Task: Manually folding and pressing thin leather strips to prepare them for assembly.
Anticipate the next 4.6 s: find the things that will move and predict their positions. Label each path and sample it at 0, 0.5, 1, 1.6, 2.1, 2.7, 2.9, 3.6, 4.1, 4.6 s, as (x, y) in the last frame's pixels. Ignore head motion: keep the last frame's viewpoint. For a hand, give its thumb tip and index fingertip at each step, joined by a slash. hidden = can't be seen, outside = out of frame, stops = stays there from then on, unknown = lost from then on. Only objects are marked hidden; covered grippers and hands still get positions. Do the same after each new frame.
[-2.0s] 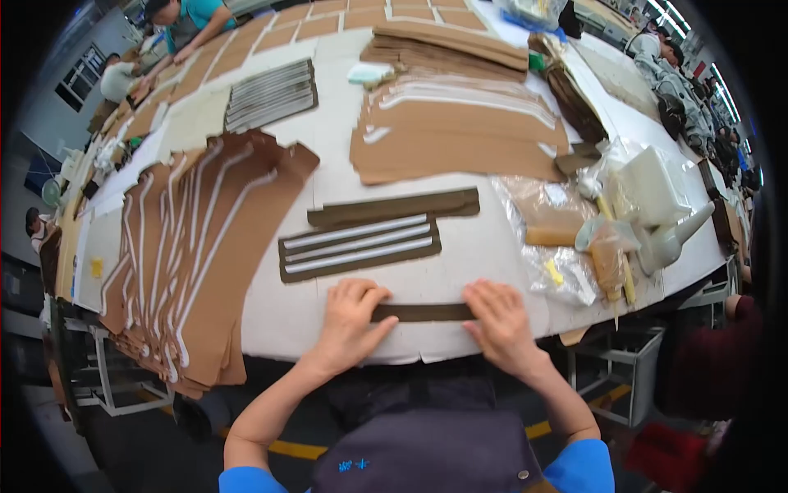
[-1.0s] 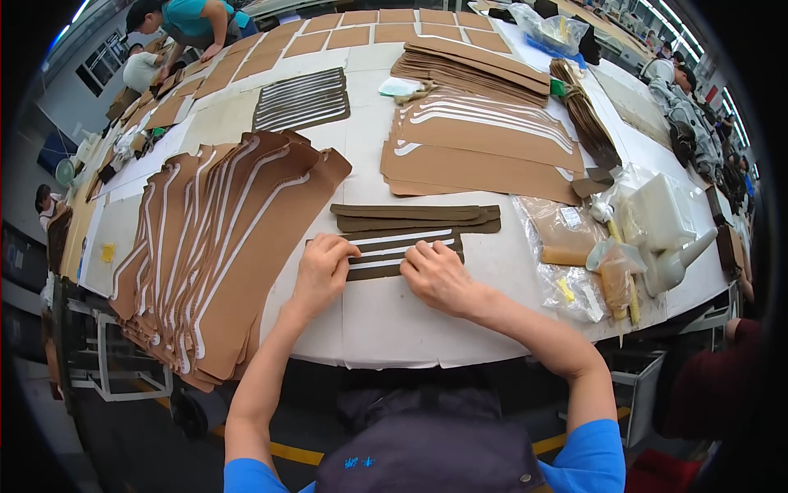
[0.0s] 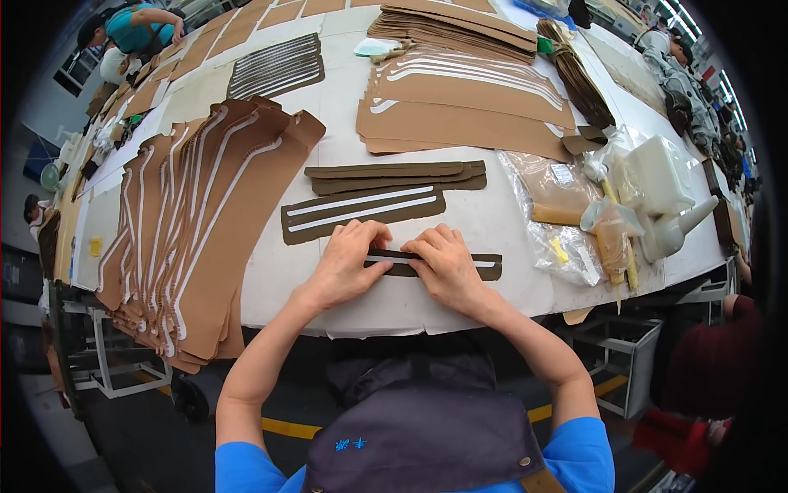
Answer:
olive leather strip with white tape: (412, 263) (416, 268) (411, 268) (410, 270) (406, 270) (405, 271) (403, 271) (406, 271) (406, 272) (397, 277)
left hand: (389, 267)/(390, 244) (377, 268)/(392, 260) (326, 276)/(347, 261) (326, 270)/(336, 252) (328, 281)/(333, 256) (420, 321)/(415, 263) (350, 315)/(333, 261) (360, 282)/(357, 260) (357, 282)/(357, 258) (333, 284)/(324, 254)
right hand: (414, 265)/(408, 250) (422, 274)/(409, 260) (484, 284)/(474, 262) (394, 296)/(392, 254) (430, 324)/(445, 260) (443, 314)/(456, 261) (442, 314)/(455, 260) (507, 245)/(505, 224) (448, 276)/(438, 255) (372, 283)/(364, 269)

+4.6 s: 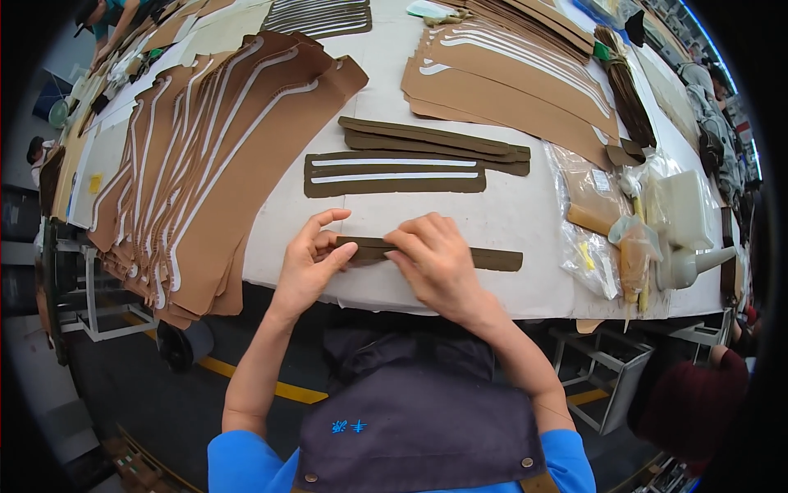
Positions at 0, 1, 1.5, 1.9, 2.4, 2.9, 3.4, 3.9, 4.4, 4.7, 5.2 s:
olive leather strip with white tape: (427, 253) (429, 265) (435, 267) (442, 271) (449, 268) stops
left hand: (352, 248)/(347, 213) (362, 268)/(358, 220) (363, 253)/(360, 218) (377, 264)/(379, 232) (383, 262)/(392, 246) (393, 260)/(390, 254) (395, 264)/(400, 250) (415, 266)/(417, 257) (415, 261)/(415, 256) (393, 265)/(403, 253) (358, 272)/(382, 260)
right hand: (397, 254)/(392, 238) (392, 229)/(390, 221) (381, 257)/(379, 248) (396, 251)/(396, 247) (404, 305)/(401, 274) (384, 304)/(399, 270) (387, 304)/(399, 271) (454, 287)/(455, 262) (426, 302)/(431, 269) (429, 305)/(436, 273) (438, 292)/(442, 261)

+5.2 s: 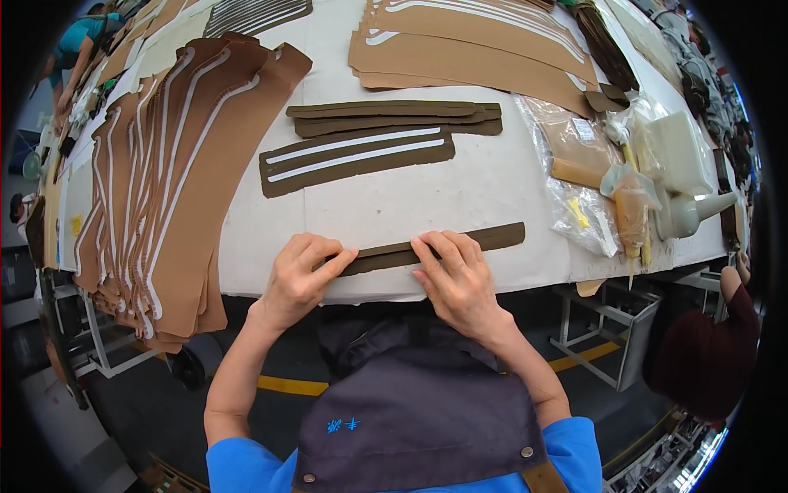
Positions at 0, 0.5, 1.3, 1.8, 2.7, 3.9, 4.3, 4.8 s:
olive leather strip with white tape: (427, 249) (424, 248) (428, 248) (421, 249) (418, 249) (468, 233) (403, 246) (399, 247)
left hand: (332, 265)/(354, 249) (334, 273)/(354, 251) (331, 274)/(349, 251) (344, 292)/(335, 271) (342, 291)/(329, 275) (395, 271)/(389, 224) (362, 291)/(344, 237) (388, 313)/(363, 237)
right hand: (420, 274)/(417, 240) (367, 308)/(370, 251) (381, 276)/(366, 243) (357, 286)/(352, 250) (353, 290)/(335, 252) (436, 282)/(453, 215) (347, 315)/(348, 237) (492, 278)/(522, 219)

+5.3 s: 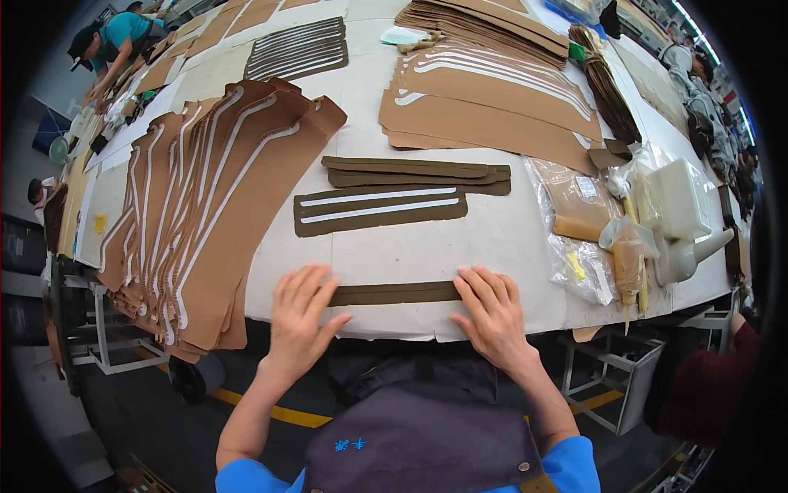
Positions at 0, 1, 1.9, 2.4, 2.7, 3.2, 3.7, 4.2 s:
olive leather strip with white tape: (396, 293) (403, 179) stops
olive leather strip with white tape: (380, 213) (383, 212) (421, 265) (421, 269) (422, 271) (418, 272) stops
left hand: (346, 319)/(333, 276) (346, 220)/(347, 210) (404, 268)/(402, 248) (399, 266)/(406, 258) (373, 271)/(396, 260) (315, 269)/(335, 253) (331, 273)/(349, 249) (326, 274)/(348, 248)
right hand: (450, 322)/(458, 281) (427, 214)/(422, 205) (428, 271)/(425, 250) (433, 270)/(424, 260) (444, 284)/(434, 263) (530, 303)/(524, 277) (376, 281)/(363, 253) (550, 323)/(542, 296)

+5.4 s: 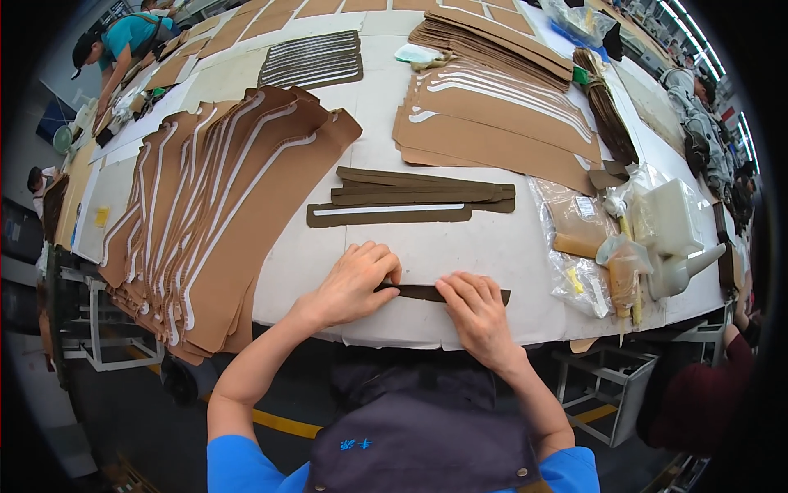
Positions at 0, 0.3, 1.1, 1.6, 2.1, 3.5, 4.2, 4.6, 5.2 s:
olive leather strip with white tape: (422, 292) (406, 215) (421, 191) stops
olive leather strip with white tape: (389, 212) (389, 212) (420, 267) (425, 288) (423, 290) (420, 289) stops
left hand: (392, 291)/(392, 276) (364, 212)/(365, 201) (390, 263)/(391, 245) (405, 290)/(401, 275) (401, 284)/(408, 278) (411, 341)/(408, 284) (367, 311)/(364, 266) (374, 312)/(368, 263) (376, 293)/(387, 281)
right hand: (457, 304)/(447, 279) (453, 217)/(441, 204) (458, 295)/(456, 286) (428, 290)/(423, 270) (432, 291)/(423, 281) (413, 337)/(422, 283) (364, 339)/(385, 276) (489, 348)/(523, 306) (386, 322)/(396, 280)

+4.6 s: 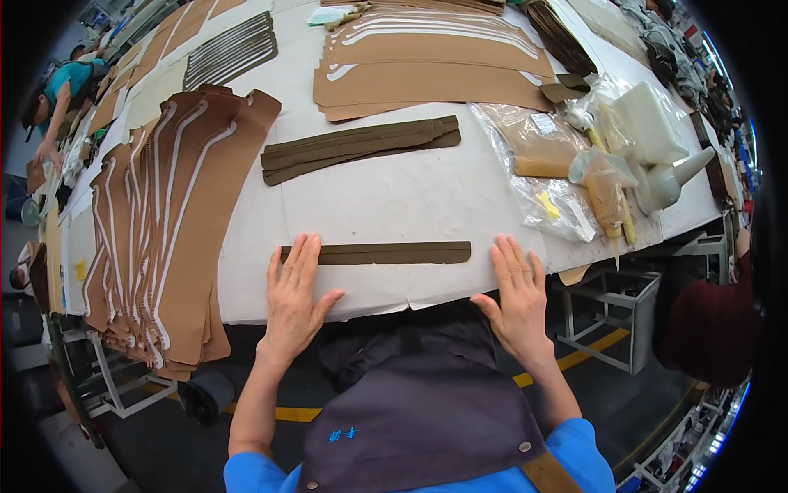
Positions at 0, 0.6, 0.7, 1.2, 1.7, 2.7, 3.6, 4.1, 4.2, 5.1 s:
olive leather strip with white tape: (377, 253) (376, 253) (377, 252) (378, 262) (344, 140) (365, 143) stops
bunch of white-taped olive strips: (232, 59) (232, 59) (232, 59) (232, 59) (232, 59) (234, 74) outside outside outside (458, 77)
olive leather strip with white tape: hidden hidden hidden hidden hidden hidden (239, 49) (281, 69) (287, 71) (278, 112)
left hand: (335, 286)/(314, 238) (332, 266)/(338, 251) (334, 267)/(339, 250) (346, 264)/(342, 253) (292, 152)/(283, 142) (315, 149)/(300, 149) (283, 105)/(273, 105) (285, 58)/(293, 65) (286, 62)/(295, 69) (262, 109)/(268, 94)
right hand: (467, 299)/(495, 247) (352, 294)/(350, 248) (376, 293)/(377, 245) (409, 269)/(395, 242) (389, 130)/(382, 123) (274, 34)/(282, 35) outside outside outside (500, 56)/(518, 58)

